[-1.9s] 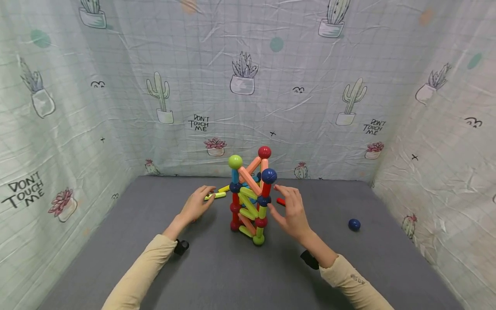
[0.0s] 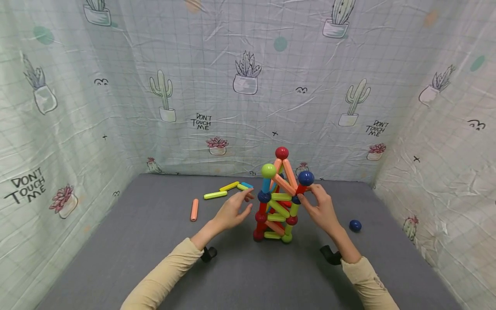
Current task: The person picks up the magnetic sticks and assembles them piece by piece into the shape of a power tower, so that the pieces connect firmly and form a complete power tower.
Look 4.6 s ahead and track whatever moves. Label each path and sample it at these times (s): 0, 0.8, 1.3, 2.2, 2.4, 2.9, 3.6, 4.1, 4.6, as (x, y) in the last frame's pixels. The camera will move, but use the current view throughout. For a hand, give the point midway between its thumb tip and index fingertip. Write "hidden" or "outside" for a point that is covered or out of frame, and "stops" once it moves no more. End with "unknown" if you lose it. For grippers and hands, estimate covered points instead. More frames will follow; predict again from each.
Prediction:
orange magnetic stick: (284, 184) (286, 186) (286, 186) (286, 186) (286, 186) (286, 186) (284, 186) (280, 184) (273, 179)
lime green magnetic stick: (243, 188) (243, 188) (242, 191) (278, 150) (288, 167) (290, 172) (287, 173) (283, 171) (275, 165)
left hand: (252, 198) (245, 194) (241, 194) (278, 152) (289, 168) (289, 173) (264, 194) (260, 188) (256, 177)
right hand: (299, 193) (298, 193) (298, 194) (305, 182) (308, 173) (306, 175) (296, 192) (296, 197) (287, 203)

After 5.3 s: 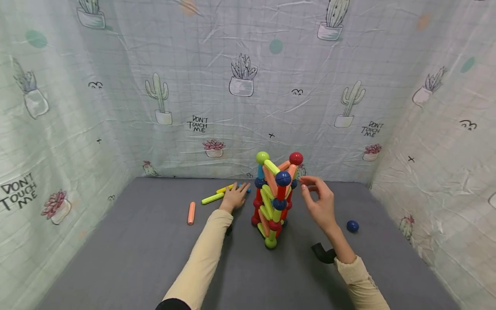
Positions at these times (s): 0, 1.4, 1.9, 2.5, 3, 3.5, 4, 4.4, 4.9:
light blue magnetic stick: (244, 189) (276, 139) (278, 151) (282, 158) stops
left hand: (246, 192) (277, 141) (280, 152) (284, 158) (264, 156) (259, 167) stops
right hand: (301, 183) (298, 160) (298, 160) (298, 160) (299, 171) (291, 201) (288, 206) (288, 207) (300, 199)

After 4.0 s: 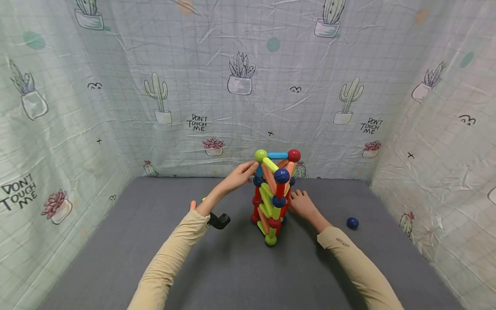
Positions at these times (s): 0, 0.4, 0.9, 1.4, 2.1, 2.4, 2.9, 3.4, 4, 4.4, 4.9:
red magnetic stick: hidden hidden (296, 195) (318, 152) (293, 162) stops
left hand: (257, 164) (259, 163) (258, 164) (254, 160) (284, 176) (289, 176) (291, 173) (290, 173) (229, 185) (203, 197) (195, 205)
right hand: (288, 204) (288, 205) (300, 197) (322, 154) (297, 159) stops

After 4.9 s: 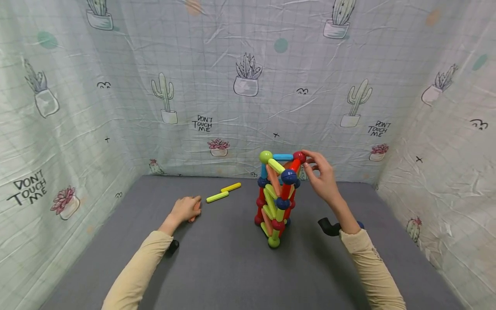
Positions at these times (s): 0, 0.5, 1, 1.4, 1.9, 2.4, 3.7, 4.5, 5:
orange magnetic stick: (195, 212) (246, 141) (270, 135) stops
lime green magnetic stick: (217, 196) (217, 196) (217, 196) (217, 196) (217, 196) (221, 197) (305, 136) stops
left hand: (199, 205) (245, 138) (268, 131) (255, 138) (221, 189) (215, 201) (304, 138) (302, 109) (237, 142)

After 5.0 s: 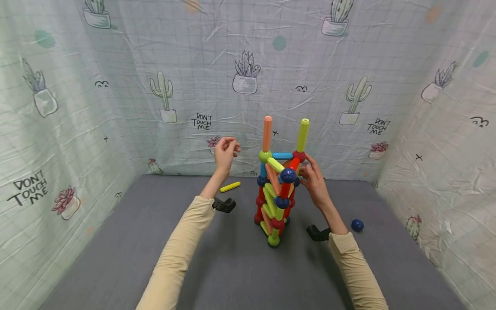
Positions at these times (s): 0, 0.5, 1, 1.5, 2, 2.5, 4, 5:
yellow magnetic stick: (230, 186) (230, 186) (231, 189) (229, 193) (237, 167) (277, 146) (291, 150) (291, 150)
dark blue magnetic ball: (357, 225) (357, 225) (357, 225) (357, 225) (357, 225) (357, 225) (357, 225) (352, 212)
left hand: (236, 141) (229, 185) (226, 192) (226, 195) (238, 168) (276, 148) (263, 132) (268, 130)
right hand: (304, 160) (304, 160) (303, 161) (303, 161) (303, 161) (303, 160) (350, 214) (350, 213)

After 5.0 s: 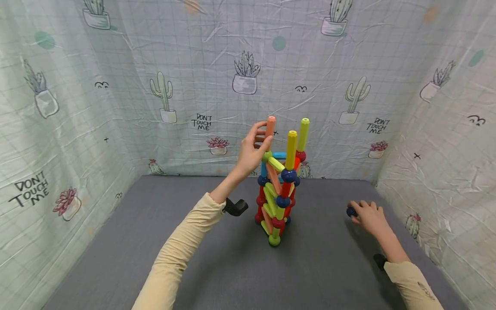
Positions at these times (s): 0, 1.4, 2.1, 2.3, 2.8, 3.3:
dark blue magnetic ball: (352, 211) (284, 114) (288, 116) (288, 118) stops
left hand: (268, 130) (276, 132) (288, 143) (286, 142) (280, 132) (288, 119)
right hand: (350, 212) (291, 112) (291, 113) (292, 116) (297, 118) (301, 131)

